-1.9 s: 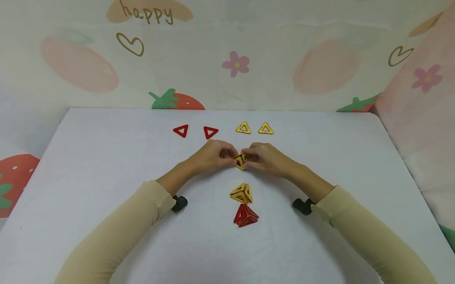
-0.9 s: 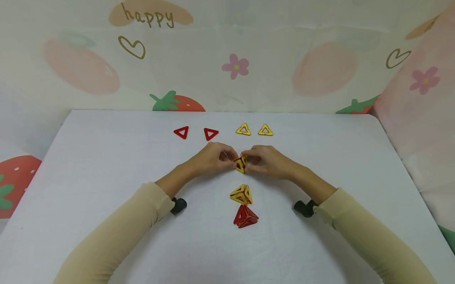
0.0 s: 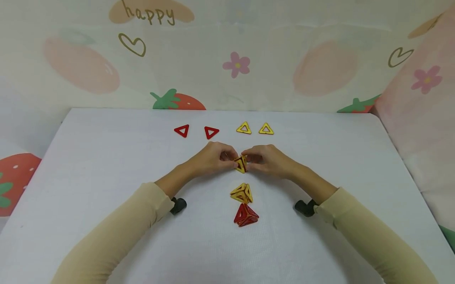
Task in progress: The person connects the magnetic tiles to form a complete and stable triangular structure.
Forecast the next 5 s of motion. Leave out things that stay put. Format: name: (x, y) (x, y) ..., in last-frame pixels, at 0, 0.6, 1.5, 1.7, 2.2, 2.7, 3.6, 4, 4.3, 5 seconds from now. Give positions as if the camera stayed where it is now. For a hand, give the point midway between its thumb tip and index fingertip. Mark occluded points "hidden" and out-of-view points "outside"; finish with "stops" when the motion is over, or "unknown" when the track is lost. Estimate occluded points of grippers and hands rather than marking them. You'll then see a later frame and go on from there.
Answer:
yellow and red tile pyramid: (241, 164) (241, 168) (240, 173) stops
red triangular magnetic tile: (211, 132) (211, 132) (211, 132) (211, 132) (211, 132) (211, 132) (211, 133) (213, 135) (216, 139) (222, 144)
yellow triangular magnetic tile: (266, 129) (266, 129) (266, 129) (266, 129) (266, 129) (266, 129) (265, 131) (264, 135) (262, 140) (253, 146)
left hand: (234, 162) (234, 167) (233, 172) (230, 167) (212, 143) (207, 131) (209, 132) (211, 134) (213, 136) (219, 140)
right hand: (240, 160) (239, 164) (239, 169) (243, 164) (265, 137) (267, 131) (261, 130) (260, 134) (258, 137) (251, 143)

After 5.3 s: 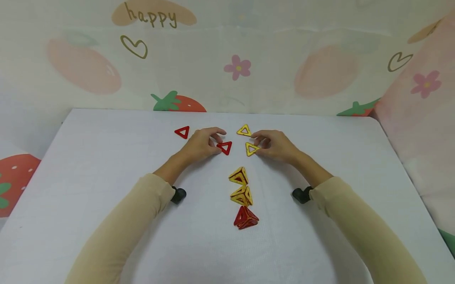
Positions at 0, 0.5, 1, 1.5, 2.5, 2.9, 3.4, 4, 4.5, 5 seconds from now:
yellow triangular magnetic tile: (251, 148) (246, 150) (244, 150) (244, 150) (242, 150) stops
left hand: (222, 143) (224, 144) (226, 144) (227, 144) (228, 140) (231, 140) (232, 145) stops
right hand: (249, 145) (245, 147) (243, 147) (243, 148) (242, 150) (239, 150) (243, 141) (244, 128) stops

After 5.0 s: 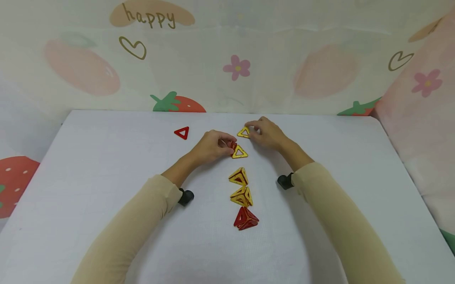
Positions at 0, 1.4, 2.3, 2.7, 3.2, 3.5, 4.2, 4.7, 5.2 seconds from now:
yellow triangular magnetic tile: (244, 133) (247, 147) (248, 147) (248, 147) (248, 146) (245, 146) (243, 149) stops
right hand: (244, 131) (248, 145) (247, 146) (247, 146) (244, 147) (243, 148) (240, 150) stops

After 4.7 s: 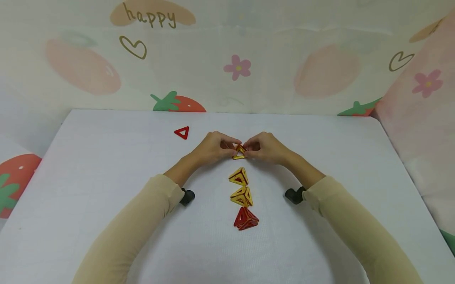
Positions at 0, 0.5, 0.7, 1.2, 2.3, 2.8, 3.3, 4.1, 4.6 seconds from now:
left hand: (236, 148) (235, 148) (235, 149) (234, 147) (232, 146) (232, 145) (210, 129) (179, 129) (186, 132)

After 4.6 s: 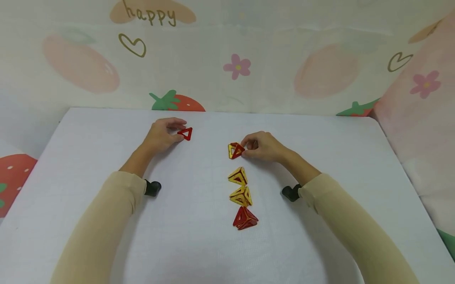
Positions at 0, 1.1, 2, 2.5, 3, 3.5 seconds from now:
red triangular magnetic tile: (186, 133) (212, 145) (222, 150) (223, 150) (227, 150) (232, 151)
left hand: (185, 131) (212, 142) (221, 147) (222, 146) (226, 143) (231, 143)

